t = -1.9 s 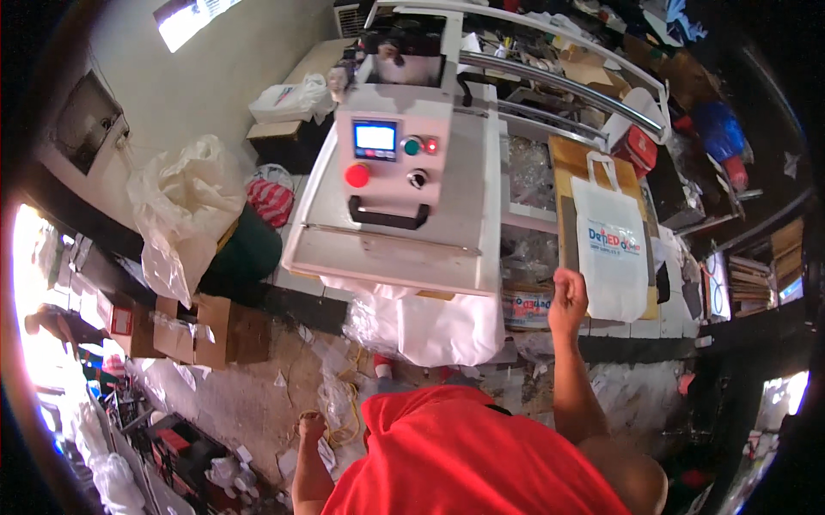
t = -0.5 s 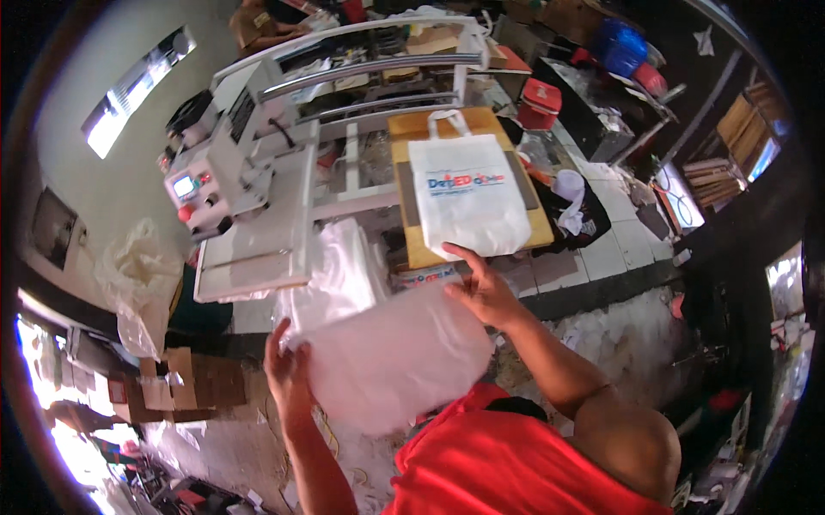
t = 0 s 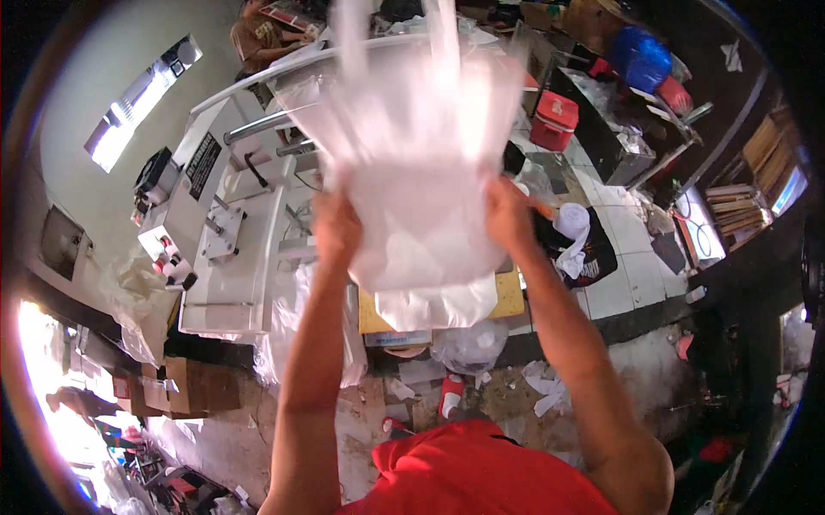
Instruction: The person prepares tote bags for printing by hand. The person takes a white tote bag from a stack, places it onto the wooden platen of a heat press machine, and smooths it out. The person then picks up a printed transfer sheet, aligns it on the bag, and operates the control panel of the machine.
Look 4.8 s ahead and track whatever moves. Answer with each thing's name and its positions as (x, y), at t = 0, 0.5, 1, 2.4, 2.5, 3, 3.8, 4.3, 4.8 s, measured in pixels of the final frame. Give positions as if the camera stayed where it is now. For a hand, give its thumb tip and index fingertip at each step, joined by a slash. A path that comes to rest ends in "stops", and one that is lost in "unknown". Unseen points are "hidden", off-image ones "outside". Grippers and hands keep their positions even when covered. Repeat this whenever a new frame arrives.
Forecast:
white tote bag: (419, 174) (424, 252) stops
printed logo transfer sheet: (386, 325) (386, 325) (386, 325) (386, 325) (386, 325) (386, 325) (387, 319) (390, 331) (365, 373)
left hand: (327, 222)/(325, 198) (375, 266)/(371, 248) (394, 235)/(393, 211) (354, 306)/(347, 292) (340, 340)/(334, 330) (358, 485)/(356, 482) (357, 480)/(356, 477) (370, 458)/(368, 453) (377, 425)/(354, 399)
right hand: (482, 207)/(478, 192) (477, 264)/(476, 250) (467, 265)/(469, 250) (513, 282)/(517, 276) (526, 314)/(528, 314) (402, 330)/(403, 311) (380, 326)/(377, 318) (448, 346)/(449, 342) (398, 395)/(395, 392)

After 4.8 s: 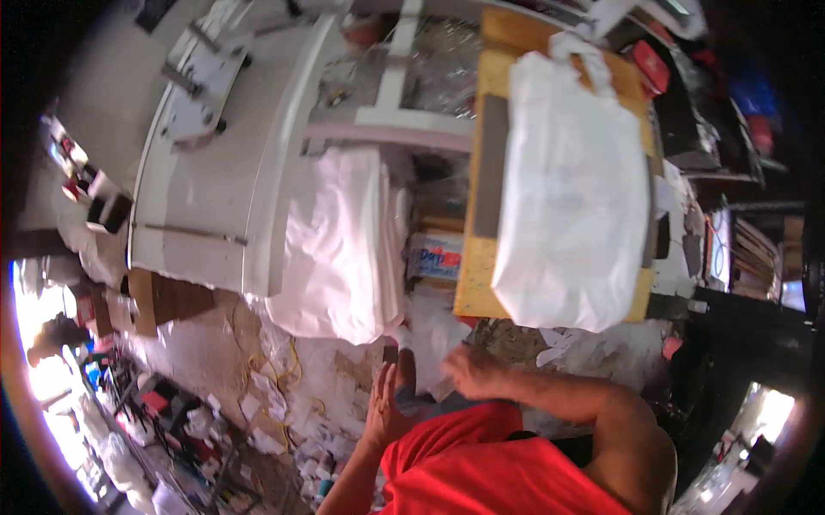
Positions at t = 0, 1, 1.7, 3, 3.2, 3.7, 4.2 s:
white heat press head with control panel: (187, 122) (187, 122) (187, 122) (187, 122) (162, 105) (191, 88) (290, 74)
printed logo transfer sheet: (432, 345) (586, 191) (581, 190) (577, 189) (570, 186) (582, 193) (576, 191)
left hand: (421, 400)/(398, 365) (529, 216)/(532, 180) (522, 222)/(516, 178) (128, 230)/(94, 209) (103, 213)/(86, 195) (143, 191)/(142, 199) (283, 214)/(273, 211)
right hand: (456, 366)/(453, 360) (626, 215)/(633, 214) (599, 239)/(614, 218) (601, 240)/(617, 218) (597, 236)/(613, 214) (604, 243)/(621, 220) (599, 243)/(616, 221)

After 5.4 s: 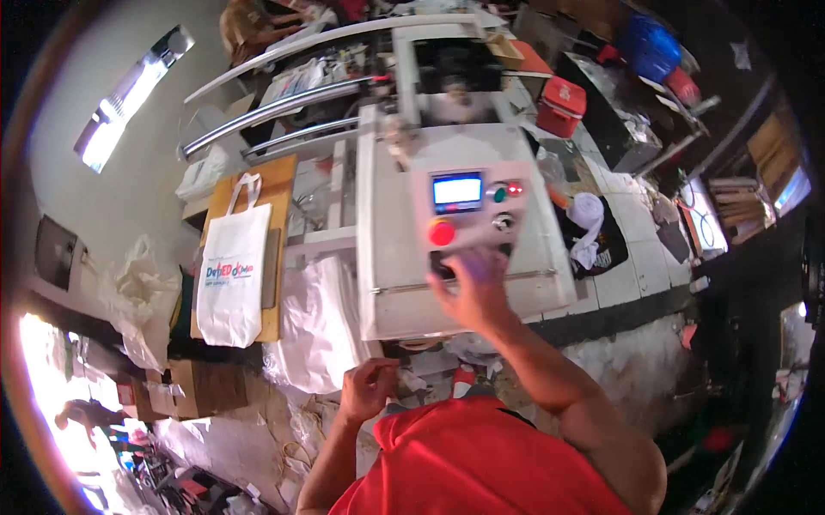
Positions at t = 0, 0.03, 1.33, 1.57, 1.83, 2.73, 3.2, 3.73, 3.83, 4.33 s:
white heat press head with control panel: (462, 212) (465, 213) (453, 196) stops
white tote bag: (317, 324) (317, 324) (295, 376) (260, 436) (108, 337) (230, 278) (236, 280) (238, 274) stops
left hand: (388, 367)/(396, 363) (375, 370)/(382, 367) (280, 392)/(265, 371) (234, 401)/(231, 384) (97, 329)/(81, 321) (215, 299)/(211, 285) (218, 257)/(220, 238) (206, 389)/(202, 383) (232, 435)/(229, 430) (262, 455)/(261, 452)
right hand: (435, 279)/(445, 264) (436, 277)/(448, 265) (368, 383)/(377, 377) (306, 415)/(320, 384) (149, 335)/(135, 310) (271, 297)/(270, 284) (248, 301)/(252, 278) (397, 338)/(400, 332) (413, 339)/(416, 330) (422, 314)/(420, 308)

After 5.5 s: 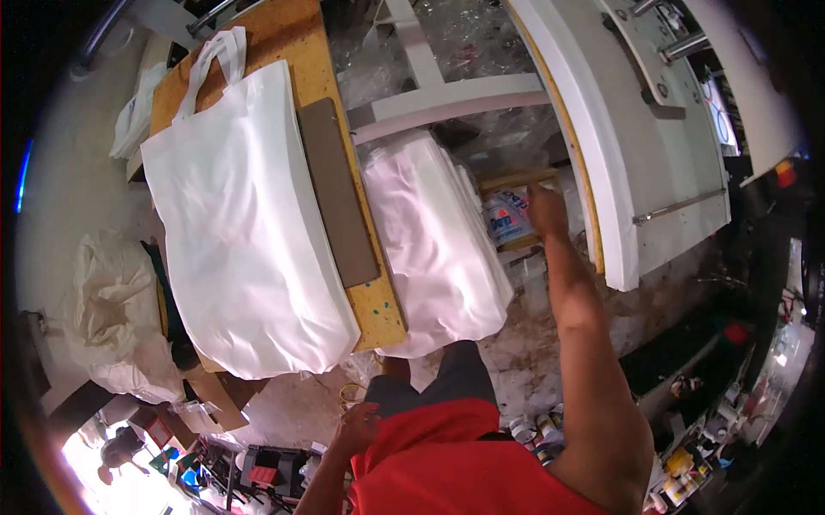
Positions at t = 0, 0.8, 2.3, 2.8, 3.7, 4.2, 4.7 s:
white heat press head with control panel: (657, 97) (657, 97) (657, 97) (657, 97) (696, 66) (679, 53) (445, 38)
printed logo transfer sheet: (512, 212) (508, 327) (237, 214) (239, 215) (233, 219) stops
left hand: (378, 416)/(375, 403) (436, 412)/(432, 373) (212, 269)/(196, 249) (211, 272)/(195, 250) (195, 270)/(178, 254) (194, 277)/(180, 261) (193, 275)/(183, 260)
right hand: (531, 193)/(531, 187) (534, 300)/(538, 297) (302, 235)/(296, 205) (305, 233)/(297, 204) (731, 173)/(754, 172) (714, 172)/(724, 170) (468, 264)/(508, 273)

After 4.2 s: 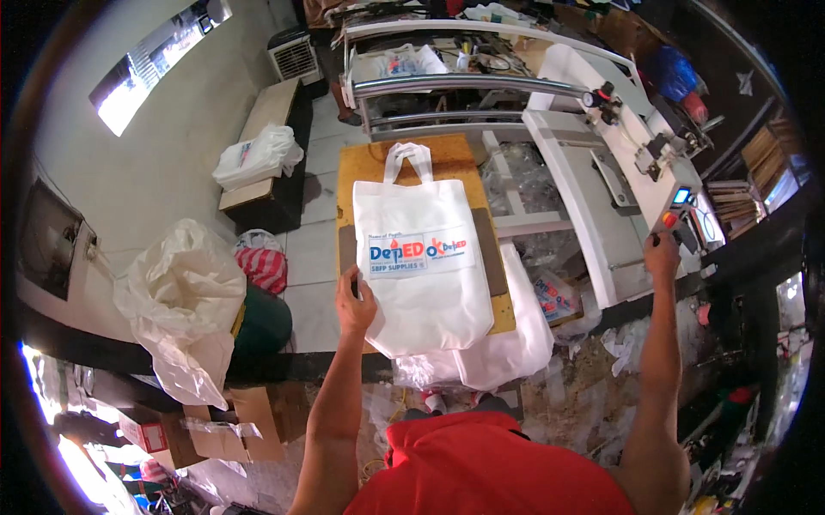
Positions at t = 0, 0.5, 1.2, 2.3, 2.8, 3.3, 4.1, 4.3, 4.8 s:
white heat press head with control panel: (625, 183) (543, 192) (438, 220) (411, 213) stops
white tote bag: (509, 337) (509, 337) (509, 337) (527, 346) (634, 384) (707, 192) (608, 233) stops
left hand: (360, 281)/(355, 267) (358, 281)/(354, 268) (300, 320)/(302, 314) (482, 415)/(462, 412) (589, 397)/(575, 367) (665, 201)/(670, 190) (582, 267)/(572, 258) (586, 268)/(575, 261) (585, 268)/(575, 265)
right hand: (649, 235)/(656, 232) (552, 256)/(563, 260) (477, 290)/(471, 274) (560, 331)/(556, 316) (671, 334)/(670, 297) (727, 198)/(732, 185) (638, 251)/(642, 248) stops

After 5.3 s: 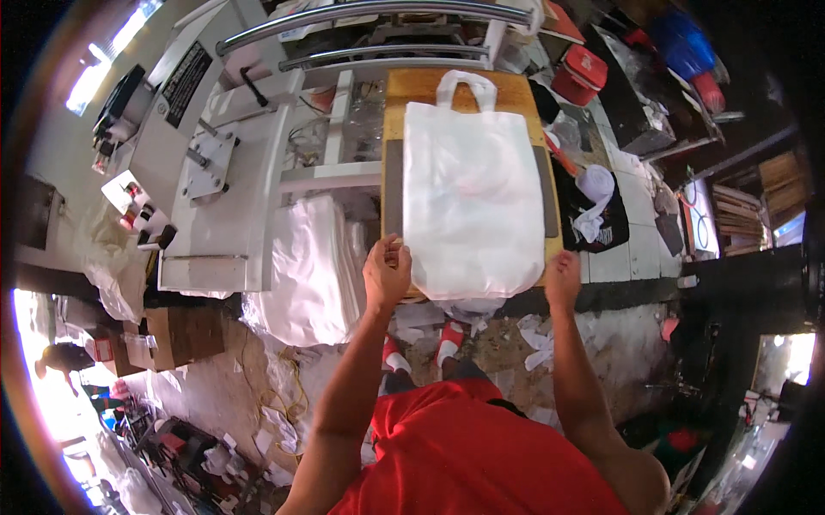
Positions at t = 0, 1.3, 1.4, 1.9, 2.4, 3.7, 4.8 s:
printed logo transfer sheet: hidden (392, 373) (406, 362) (471, 188) (477, 189) stops
left hand: (399, 247)/(390, 236) (391, 378)/(392, 362) (396, 359)/(399, 348) (415, 183)/(407, 172) (427, 204)/(423, 188) (384, 216)/(380, 193) (174, 230)/(171, 221)
right hand: (551, 257)/(559, 254) (417, 366)/(417, 357) (431, 361)/(429, 344) (540, 188)/(555, 171) (509, 210)/(515, 192) (509, 211)/(513, 193) (515, 209)/(519, 190)

